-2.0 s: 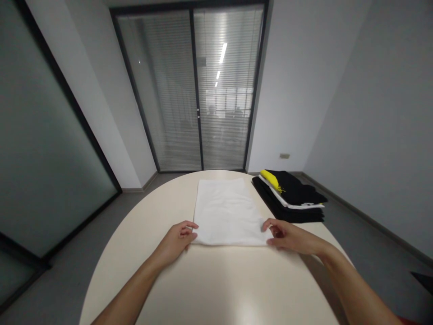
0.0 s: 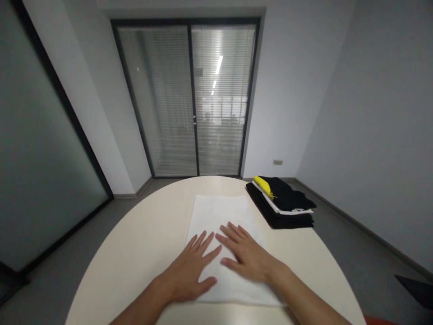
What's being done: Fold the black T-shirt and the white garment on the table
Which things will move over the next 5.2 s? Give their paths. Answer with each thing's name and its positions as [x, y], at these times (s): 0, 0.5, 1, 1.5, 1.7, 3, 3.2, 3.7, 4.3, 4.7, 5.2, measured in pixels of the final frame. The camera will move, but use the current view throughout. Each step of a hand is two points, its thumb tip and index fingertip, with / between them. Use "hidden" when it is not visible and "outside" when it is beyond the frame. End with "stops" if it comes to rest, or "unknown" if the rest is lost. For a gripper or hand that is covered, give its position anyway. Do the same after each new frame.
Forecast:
white garment: [227, 246] [225, 246] [222, 255] [223, 274] [222, 274] [224, 263] [222, 262] [222, 255] [221, 245] [223, 267] [223, 266]
left hand: [214, 282]/[223, 248] [214, 285]/[223, 251] [211, 311]/[225, 270] [221, 235]/[220, 219] [217, 228]/[216, 216] [196, 210]/[198, 205] [197, 209]/[198, 203] [200, 202]/[198, 199] [192, 206]/[193, 202] [184, 259]/[189, 251] [170, 306]/[193, 298]
right hand: [223, 264]/[216, 236] [220, 215]/[222, 206] [224, 217]/[229, 206] [224, 227]/[229, 214] [227, 224]/[229, 214] [244, 216]/[244, 212] [242, 215]/[242, 209] [235, 196]/[240, 195] [245, 198]/[239, 192] [261, 244]/[255, 238] [279, 293]/[263, 282]

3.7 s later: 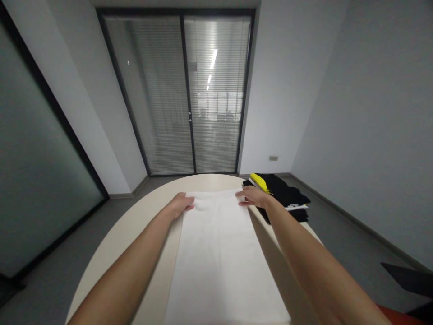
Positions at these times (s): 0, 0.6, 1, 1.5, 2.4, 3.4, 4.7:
white garment: [221, 253] [219, 244] [222, 265] [222, 264] [219, 266] [215, 245] [216, 244]
left hand: [197, 201]/[195, 198] [189, 206]/[191, 201] [183, 260]/[188, 251] [170, 306]/[192, 297] [213, 263]/[211, 234] [204, 265]/[205, 264] [210, 286]/[217, 246]
right hand: [233, 194]/[237, 193] [242, 196]/[236, 191] [259, 241]/[252, 235] [276, 287]/[260, 277] [221, 262]/[218, 234] [229, 267]/[223, 268] [224, 276]/[217, 239]

